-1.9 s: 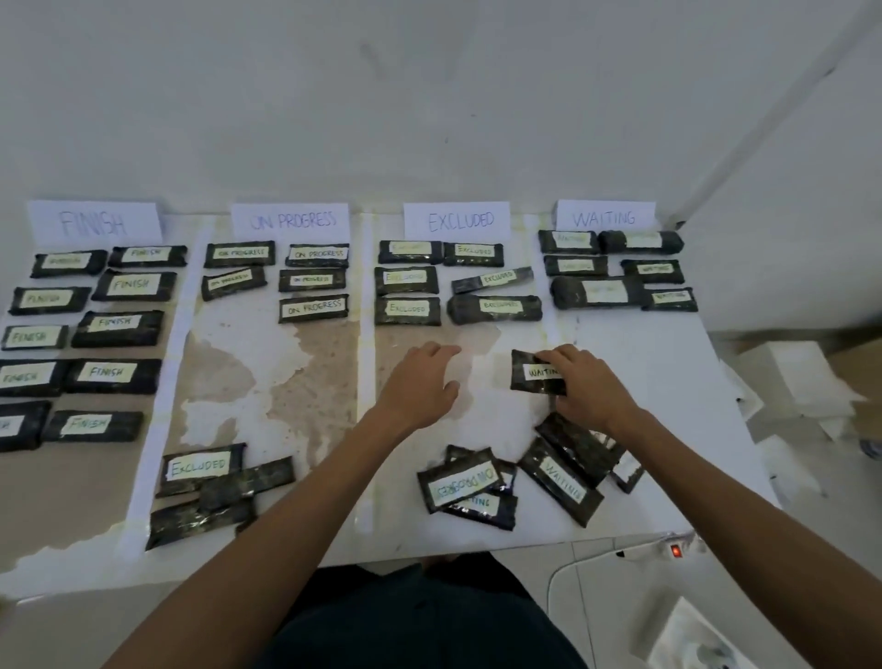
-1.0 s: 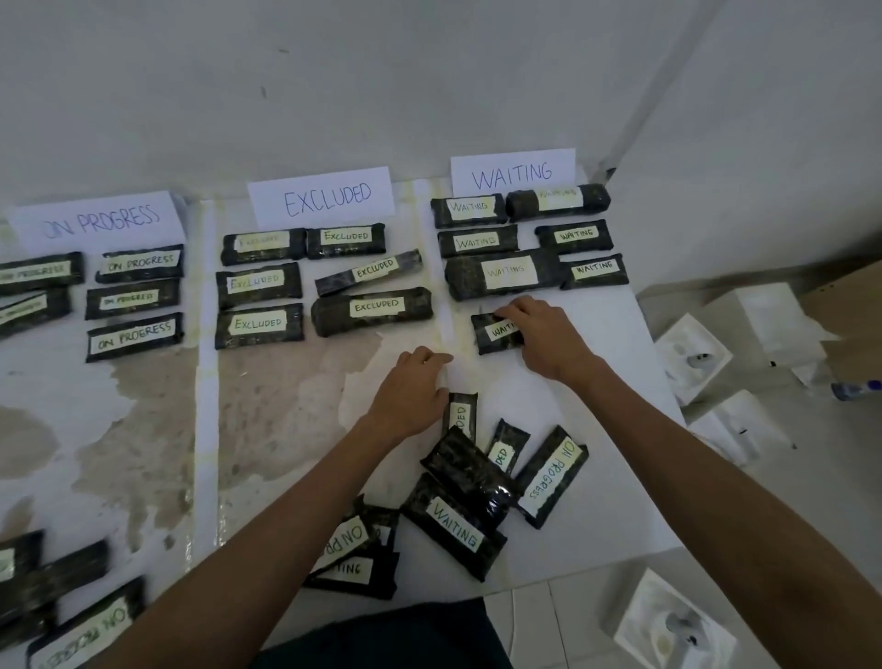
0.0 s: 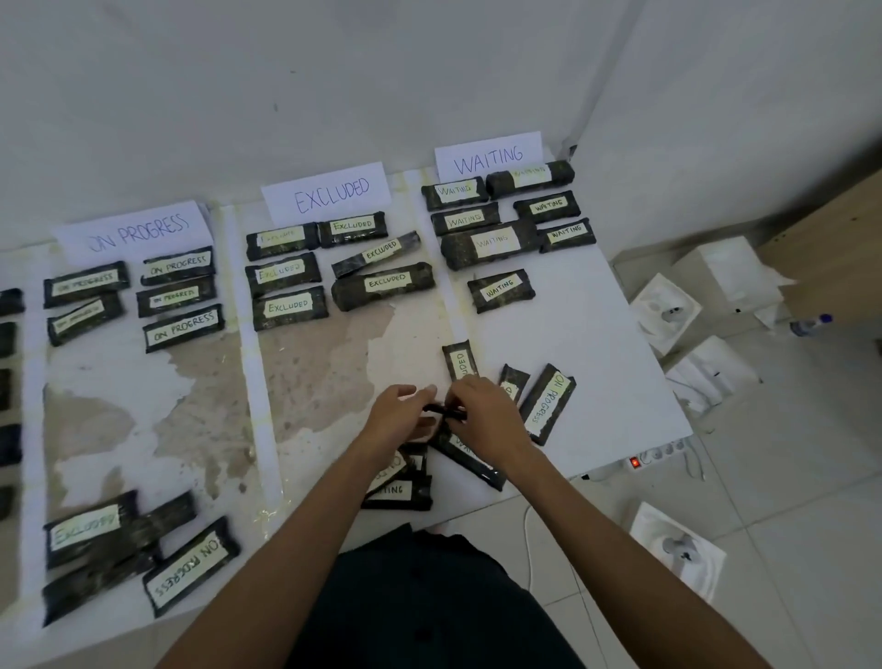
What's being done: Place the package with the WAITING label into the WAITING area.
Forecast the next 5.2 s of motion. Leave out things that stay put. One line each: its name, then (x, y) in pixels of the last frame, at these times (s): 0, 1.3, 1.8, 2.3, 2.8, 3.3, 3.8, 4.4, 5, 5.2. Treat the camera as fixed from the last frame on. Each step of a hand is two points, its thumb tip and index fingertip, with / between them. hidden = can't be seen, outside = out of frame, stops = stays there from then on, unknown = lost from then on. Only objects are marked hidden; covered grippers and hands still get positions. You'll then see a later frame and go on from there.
wide black WAITING package: (441, 411) (438, 378) (569, 300) (562, 278) stops
long black ON PROGRESS package: (546, 403) (546, 403) (546, 403) (546, 403) (546, 403) (539, 416) (463, 416) (311, 428) (127, 400) (91, 375)
left hand: (433, 386)/(422, 392) (387, 391)/(373, 355) (493, 330)/(483, 295) (520, 308)/(511, 281) (522, 354)/(521, 330) (494, 419)/(491, 393) (469, 446)/(439, 405) (295, 468)/(281, 411) (95, 431)/(107, 380) (64, 400)/(74, 358)
right hand: (452, 419)/(454, 407) (457, 405)/(443, 351) (592, 317)/(580, 276) (587, 282)/(571, 255) (578, 339)/(553, 305) (551, 411)/(536, 389) (453, 430)/(455, 416) (330, 402)/(345, 385) (188, 390)/(204, 365) (169, 386)/(182, 365)

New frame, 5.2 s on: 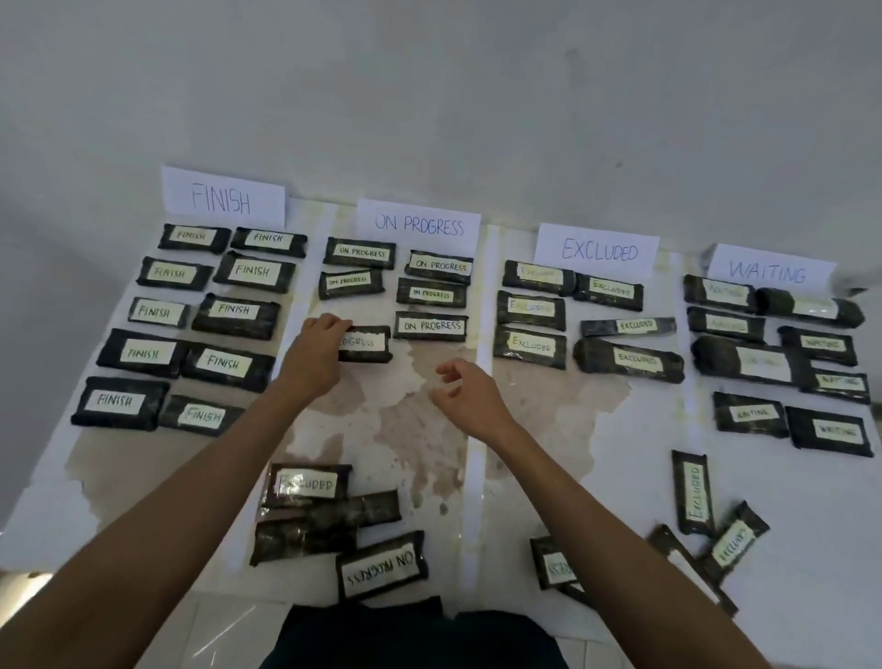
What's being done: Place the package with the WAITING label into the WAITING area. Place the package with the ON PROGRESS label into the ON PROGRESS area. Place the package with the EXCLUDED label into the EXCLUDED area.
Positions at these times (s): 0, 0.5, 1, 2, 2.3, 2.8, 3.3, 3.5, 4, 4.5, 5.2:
long black ON PROGRESS package: (353, 343) (353, 323) stops
wide black EXCLUDED package: (307, 484) (307, 484) (307, 484) (424, 429) (524, 400) (527, 393) stops
wide black ON PROGRESS package: (554, 564) (554, 564) (554, 564) (554, 564) (554, 564) (554, 564) (575, 563) (573, 563) (524, 511) (454, 412) (439, 367)
left hand: (327, 358)/(344, 321) (322, 334)/(344, 303) (308, 445)/(321, 406) (396, 426)/(395, 391) (457, 413)/(460, 375) (498, 424)/(502, 388) (541, 536)/(540, 496) (549, 553)/(544, 511) (508, 505)/(508, 484) (460, 443)/(446, 395) (419, 376)/(438, 346)
right hand: (430, 388)/(437, 369) (403, 387)/(405, 369) (369, 462)/(366, 439) (438, 454)/(441, 408) (533, 428)/(543, 388) (543, 425)/(548, 378) (593, 582)/(569, 522) (596, 579)/(573, 524) (533, 515)/(533, 482) (461, 424)/(463, 426) (450, 403)/(467, 401)

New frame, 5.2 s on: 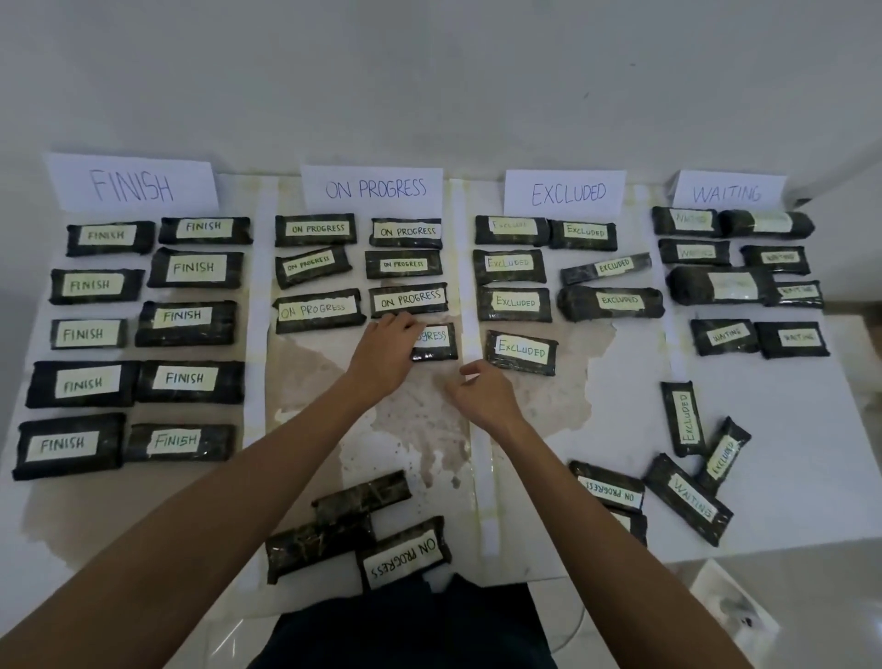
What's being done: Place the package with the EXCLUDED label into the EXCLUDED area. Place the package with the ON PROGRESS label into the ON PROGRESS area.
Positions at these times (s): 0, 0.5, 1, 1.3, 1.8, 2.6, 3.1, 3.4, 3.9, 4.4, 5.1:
thin black ON PROGRESS package: (361, 497) (361, 497) (355, 499) (347, 469) (311, 409) (324, 354) stops
long black EXCLUDED package: (317, 545) (317, 545) (317, 545) (317, 545) (317, 545) (317, 545) (317, 545) (327, 545) (332, 526) (409, 495) (606, 353)
left hand: (406, 353)/(420, 319) (381, 444)/(390, 420) (313, 495)/(327, 464) (314, 477)/(287, 444) (329, 430)/(318, 406) (294, 363)/(314, 335) (315, 478)/(322, 448) (300, 583)/(301, 529) (290, 539)/(288, 507) (376, 495)/(370, 462) (548, 388)/(552, 361)
right hand: (445, 377)/(460, 371) (421, 495)/(410, 455) (391, 475)/(387, 475) (391, 456)/(387, 457) (334, 467)/(337, 447) (363, 399)/(359, 386) (353, 507)/(344, 474) (360, 546)/(337, 504) (373, 494)/(360, 484) (433, 501)/(415, 459) (623, 369)/(618, 336)

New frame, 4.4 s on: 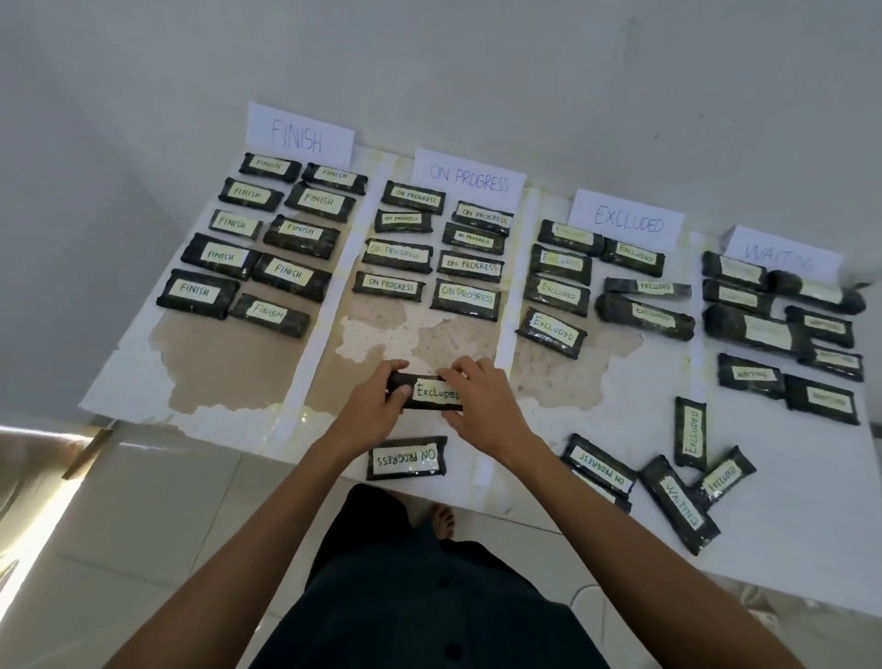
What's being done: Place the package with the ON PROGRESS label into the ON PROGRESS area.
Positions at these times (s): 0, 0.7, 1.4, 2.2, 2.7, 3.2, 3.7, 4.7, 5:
long black EXCLUDED package: (430, 392) (627, 353) stops
narrow black ON PROGRESS package: (599, 465) (599, 465) (599, 465) (595, 413) (487, 362) (467, 341) stops
large black ON PROGRESS package: (407, 458) (407, 458) (407, 458) (407, 458) (407, 458) (407, 458) (407, 458) (405, 374) (380, 333)
left hand: (404, 382)/(407, 360) (567, 352)/(577, 334) (582, 422)/(580, 397) (602, 439)/(577, 387) (475, 376)/(485, 345) (453, 354)/(468, 325) (440, 417)/(446, 387) (390, 361)/(377, 353) (366, 325)/(352, 323)
right hand: (446, 409)/(442, 372) (641, 370)/(643, 342) (621, 415)/(615, 380) (596, 416)/(597, 409) (528, 362)/(539, 353) (485, 347)/(496, 339) (470, 391)/(469, 379) (417, 402)/(430, 359) (398, 352)/(398, 318)

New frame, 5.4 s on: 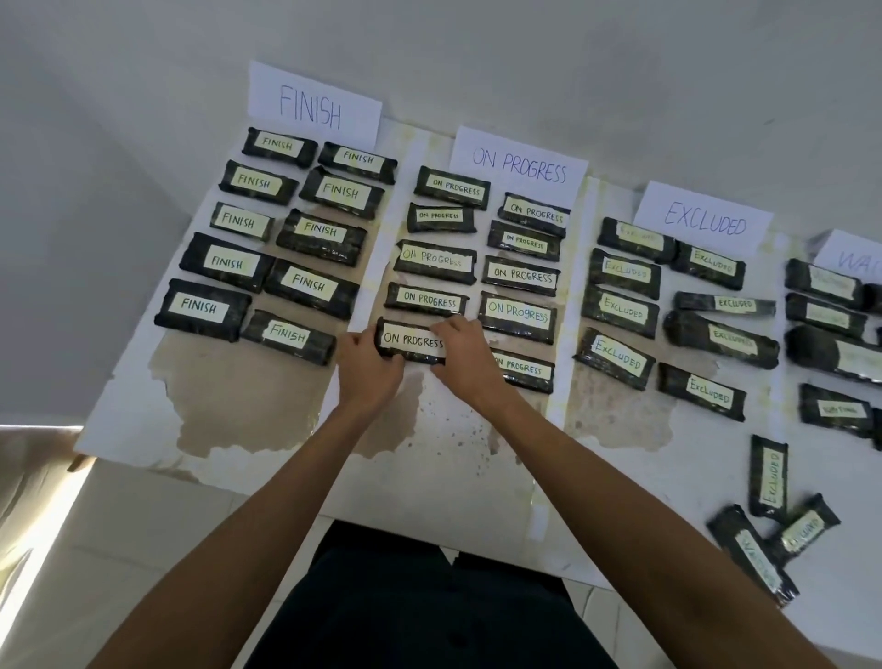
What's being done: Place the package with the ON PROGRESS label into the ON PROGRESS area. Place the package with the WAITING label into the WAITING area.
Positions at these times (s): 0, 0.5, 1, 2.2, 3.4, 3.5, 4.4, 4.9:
slim black WAITING package: (630, 538) (630, 538) (630, 538) (842, 487) (821, 452) (829, 455) (847, 462) (847, 462)
flat black EXCLUDED package: (769, 477) (769, 477) (769, 477) (769, 477) (793, 478) (790, 482) (746, 459) (752, 467)
left hand: (398, 354)/(379, 328) (452, 410)/(444, 373) (592, 557)/(594, 516) (769, 526)/(771, 486) (784, 502)/(766, 456) (775, 503)/(766, 457) (736, 479)/(737, 442) (791, 540)/(793, 500)
right hand: (436, 365)/(434, 325) (492, 412)/(488, 374) (680, 546)/(673, 511) outside/(881, 490) (854, 482)/(851, 440) (852, 486)/(849, 444) (841, 531)/(802, 488) (838, 547)/(819, 507)

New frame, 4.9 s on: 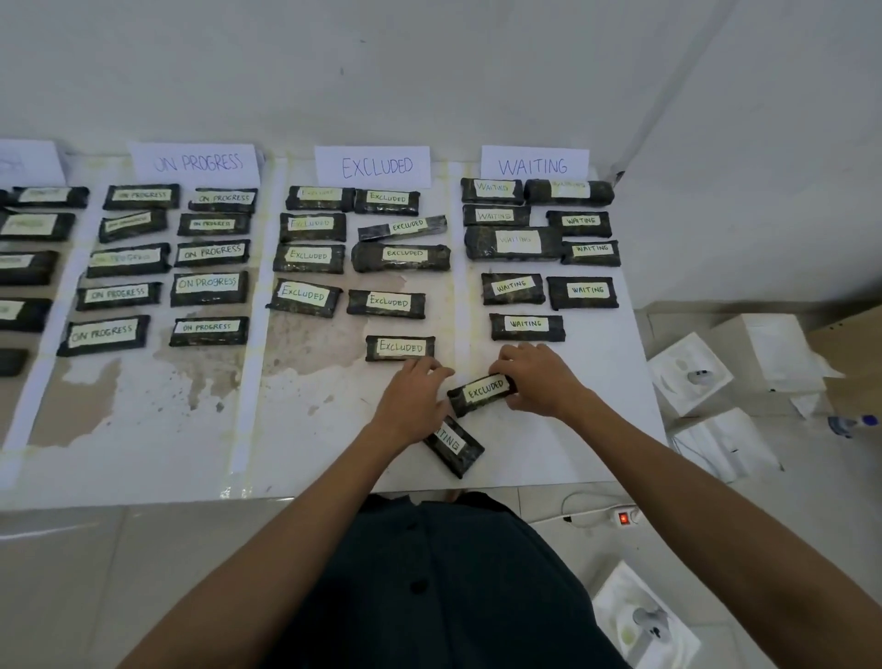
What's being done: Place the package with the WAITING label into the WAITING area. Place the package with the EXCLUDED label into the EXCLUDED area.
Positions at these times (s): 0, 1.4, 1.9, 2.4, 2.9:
flat black EXCLUDED package: (400, 348) (315, 339) stops
small black EXCLUDED package: (484, 392) (397, 342) stops
large black WAITING package: (451, 440) (451, 440) (439, 431) (484, 402) (605, 342)
left hand: (445, 398)/(449, 366) (302, 351)/(311, 325) (349, 401)/(361, 367) (413, 403)/(424, 366) (512, 351)/(520, 320)
right hand: (505, 395)/(491, 369) (398, 350)/(385, 324) (424, 424)/(440, 381) (486, 422)/(489, 383) (615, 354)/(607, 321)

